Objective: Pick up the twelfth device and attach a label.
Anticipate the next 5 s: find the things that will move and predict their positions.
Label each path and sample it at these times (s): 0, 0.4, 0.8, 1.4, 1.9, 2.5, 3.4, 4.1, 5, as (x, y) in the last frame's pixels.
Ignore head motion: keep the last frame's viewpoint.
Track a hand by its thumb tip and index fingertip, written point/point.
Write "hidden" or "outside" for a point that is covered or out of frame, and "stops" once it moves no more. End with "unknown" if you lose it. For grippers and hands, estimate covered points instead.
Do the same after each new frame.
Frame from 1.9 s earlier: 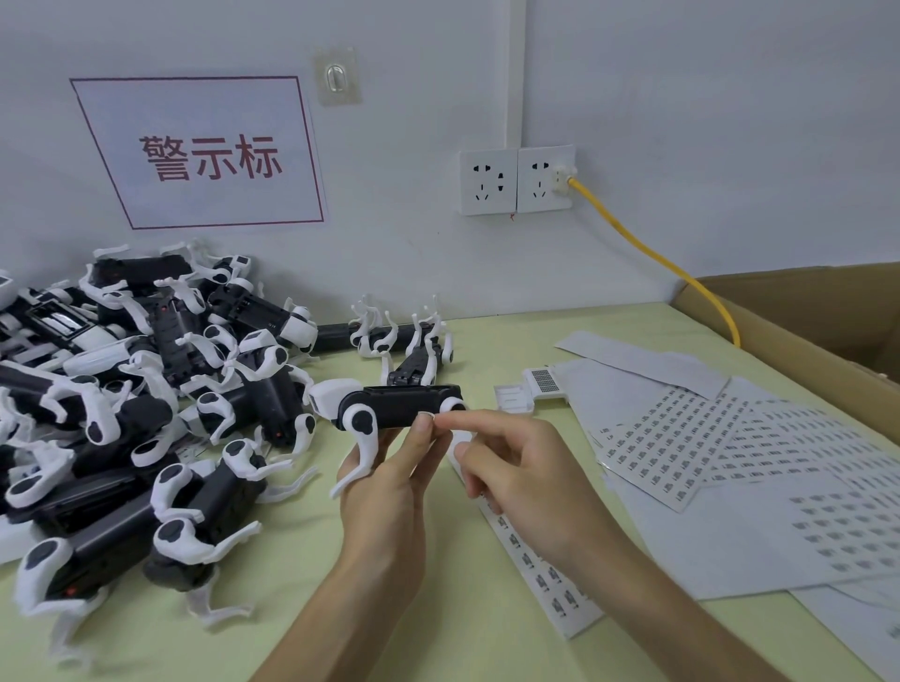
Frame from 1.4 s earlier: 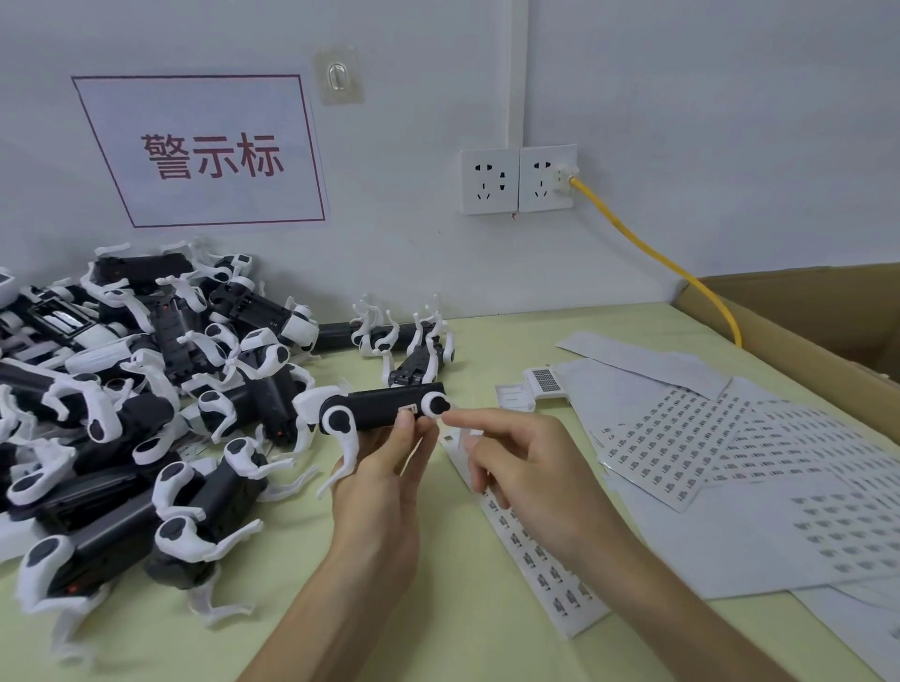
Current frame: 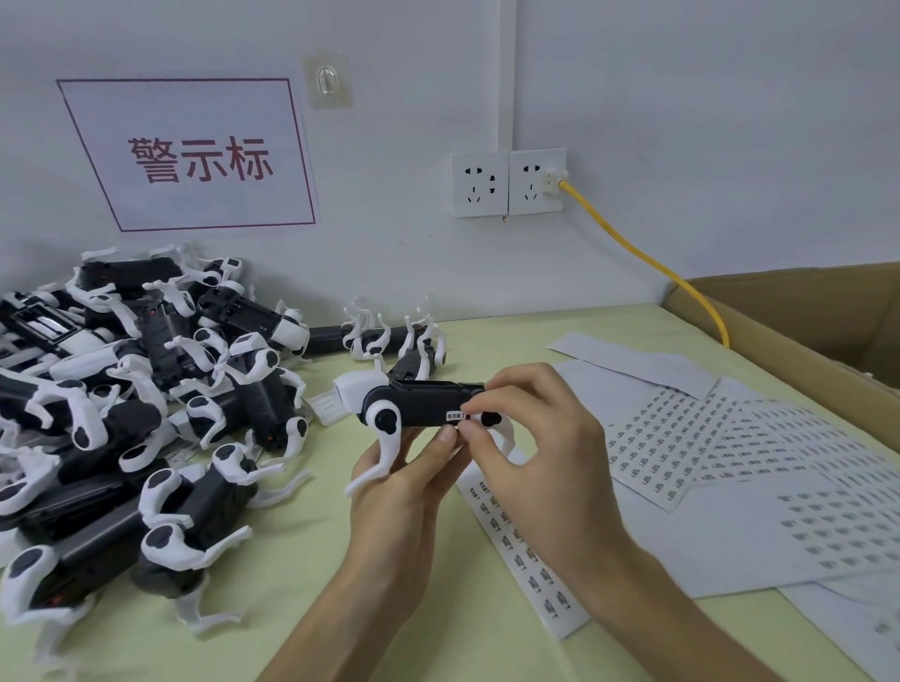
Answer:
black and white robot dog toy: (419, 404) (421, 408) (426, 411) (413, 410) (396, 408) (391, 416) (403, 389) (390, 390) (472, 368)
small white label sticker: (454, 416) (454, 422) (459, 426) (451, 421) (425, 416) hidden hidden hidden hidden
left hand: (450, 432)/(452, 401) (454, 432)/(451, 405) (457, 436)/(457, 414) (443, 426)/(455, 418) (418, 421)/(429, 417) (424, 417)/(443, 423) (424, 394)/(450, 409) (438, 405)/(428, 389) (464, 445)/(477, 428)
right hand: (470, 420)/(467, 412) (466, 427)/(469, 428) (473, 432)/(478, 432) (470, 424)/(459, 420) (468, 421)/(461, 387) (457, 433)/(446, 415) (457, 430)/(470, 412) (457, 426)/(458, 397) (507, 381)/(496, 395)

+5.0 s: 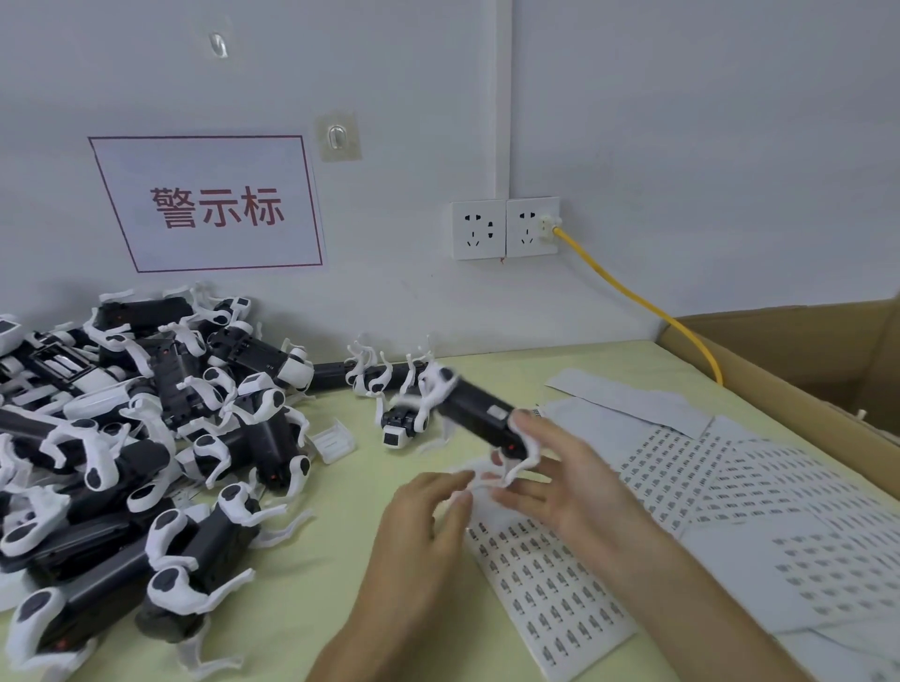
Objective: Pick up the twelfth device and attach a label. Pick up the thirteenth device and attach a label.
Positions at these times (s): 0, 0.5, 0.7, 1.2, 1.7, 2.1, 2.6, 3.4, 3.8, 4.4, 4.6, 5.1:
black and white robot dog toy: (405, 413) (405, 413) (405, 413) (405, 413) (416, 404) (503, 430) (467, 609) (336, 595) (393, 598) (443, 621) (367, 582) (336, 595)
left hand: (463, 486)/(476, 469) (507, 543)/(501, 488) (508, 544)/(502, 490) (507, 548)/(500, 498) (503, 542)/(497, 511) (440, 440)/(454, 440) (459, 554)/(505, 542) (349, 554)/(389, 515) (440, 563)/(444, 557) (471, 573)/(470, 550) (375, 551)/(413, 526) (332, 552)/(379, 590)

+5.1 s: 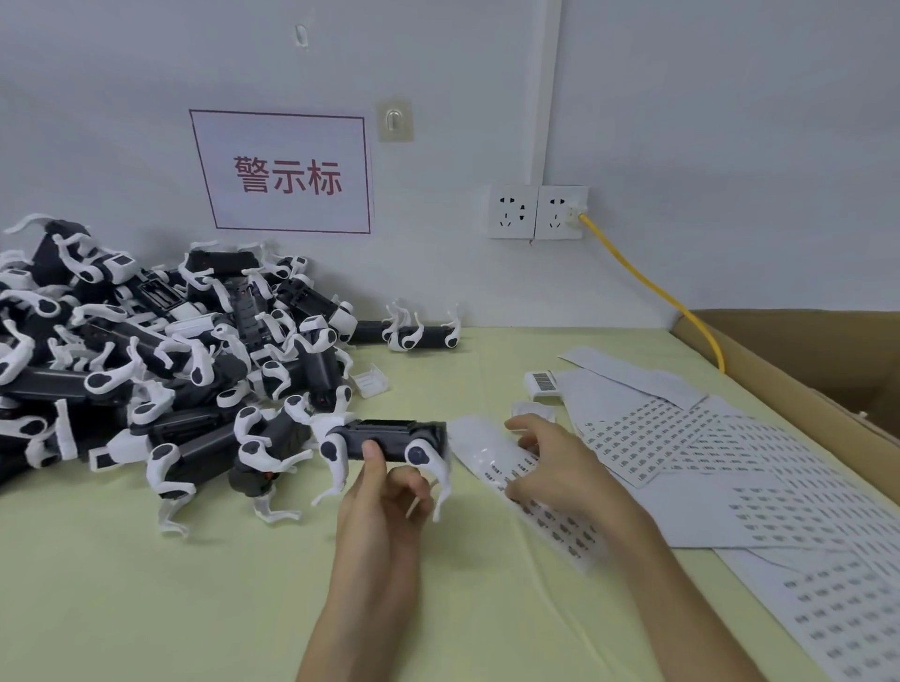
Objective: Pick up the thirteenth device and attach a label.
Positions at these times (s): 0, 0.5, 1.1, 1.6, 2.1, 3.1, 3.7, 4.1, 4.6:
black and white robot dog toy: (382, 440) (358, 444) (369, 439) (373, 440) (370, 438) (367, 439) (357, 441) (367, 438) (360, 439)
narrow white label sheet: (520, 489) (501, 439) (467, 478) (475, 514) (478, 511) (474, 486) (531, 493) (520, 529) (520, 529)
left hand: (373, 439)/(405, 471) (383, 439)/(382, 429) (435, 459)/(440, 444) (434, 460)/(442, 456) (433, 463)/(433, 455) (450, 472)/(443, 449) (402, 446)/(387, 439) (430, 447)/(412, 437) (422, 456)/(403, 430)
right hand: (508, 491)/(505, 420) (503, 418)/(502, 375) (451, 442)/(444, 422) (439, 450)/(442, 439) (447, 447)/(442, 450) (465, 422)/(461, 425) (526, 413)/(523, 416) (445, 437)/(444, 441) (432, 451)/(435, 454)

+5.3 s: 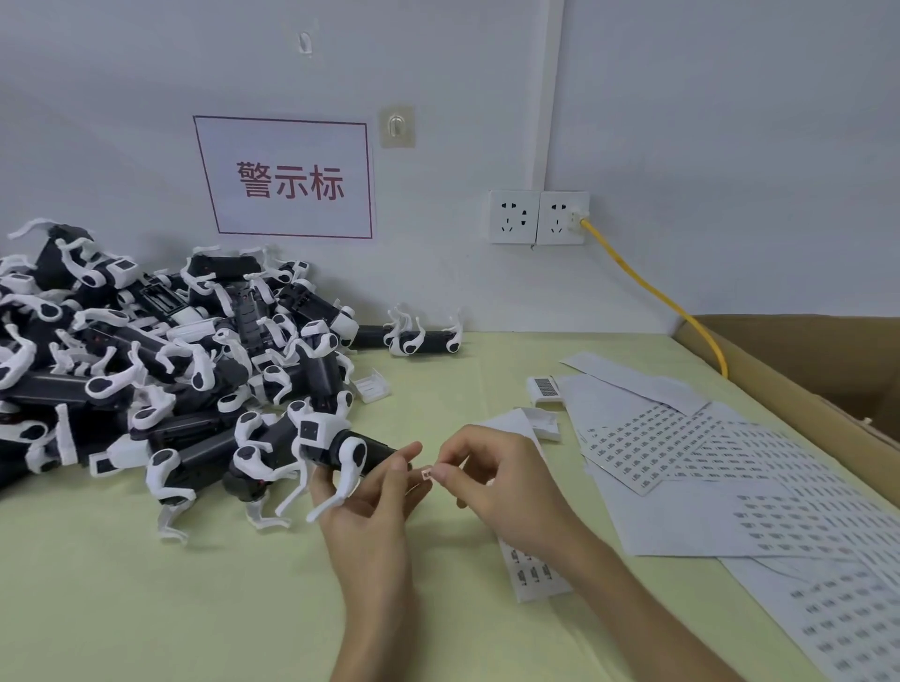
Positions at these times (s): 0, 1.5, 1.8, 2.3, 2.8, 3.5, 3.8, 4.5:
black and white robot dog toy: (354, 451) (395, 444) (390, 446) (383, 449) (375, 450) (372, 452) (368, 455) (361, 457)
small white label sticker: (426, 474) (440, 424) (418, 453) (410, 457) (402, 459) (397, 459) (393, 460) (388, 461)
left hand: (401, 460)/(399, 443) (404, 456)/(423, 453) (399, 455)/(409, 459) (414, 469)/(408, 449) (408, 467)/(398, 451) (398, 466)/(399, 463) (392, 466)/(403, 470) (382, 466)/(391, 463)
right hand: (433, 467)/(440, 476) (457, 434)/(449, 429) (438, 453)/(423, 454) (435, 459)/(414, 457) (429, 465)/(408, 461) (428, 466)/(403, 457) (427, 468)/(400, 458) (469, 433)/(445, 434)

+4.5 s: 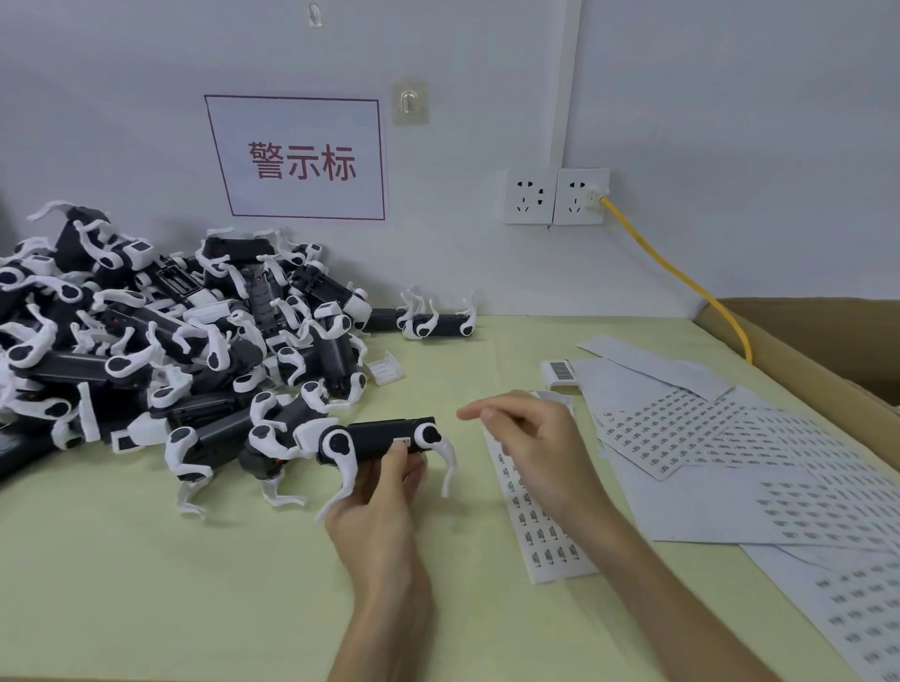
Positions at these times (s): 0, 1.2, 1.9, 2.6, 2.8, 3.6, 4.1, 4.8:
black and white robot dog toy: (374, 437) (392, 428) (394, 418) (381, 417) stops
small white label sticker: (401, 442) hidden (420, 432) hidden hidden (414, 430) stops
left hand: (395, 447)/(404, 443) (414, 433)/(421, 424) (426, 433)/(419, 408) (418, 434)/(398, 404) (424, 430)/(395, 405) (422, 426)/(393, 398) (419, 438)/(403, 414) (394, 428)/(405, 396)
right hand: (483, 414)/(458, 415) (446, 436)/(437, 406) (455, 428)/(443, 391) (448, 424)/(434, 376) (449, 424)/(433, 373) (448, 424)/(436, 374) (446, 426)/(432, 378) (443, 426)/(432, 382)

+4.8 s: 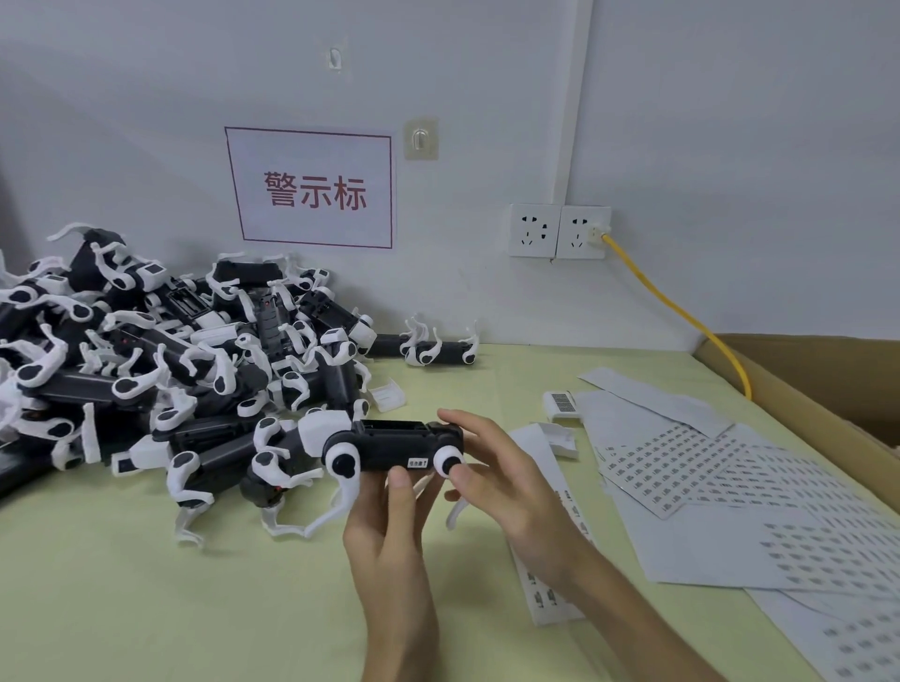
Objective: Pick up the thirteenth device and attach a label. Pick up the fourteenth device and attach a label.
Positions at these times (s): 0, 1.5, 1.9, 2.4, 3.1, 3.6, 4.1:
black and white robot dog toy: (278, 461) (278, 461) (278, 461) (387, 390) (484, 485) (431, 463) (450, 457)
left hand: (401, 461)/(411, 428) (535, 534)/(546, 516) (516, 551)/(529, 560) (499, 524)/(525, 519) (447, 452)/(500, 454) (411, 466)/(439, 448) (440, 473)/(459, 450)
right hand: (448, 459)/(438, 414) (661, 384)/(647, 381) (335, 434)/(359, 446) (438, 391)/(445, 412) (496, 449)/(484, 464) (455, 489)/(457, 446) (465, 473)/(455, 428)

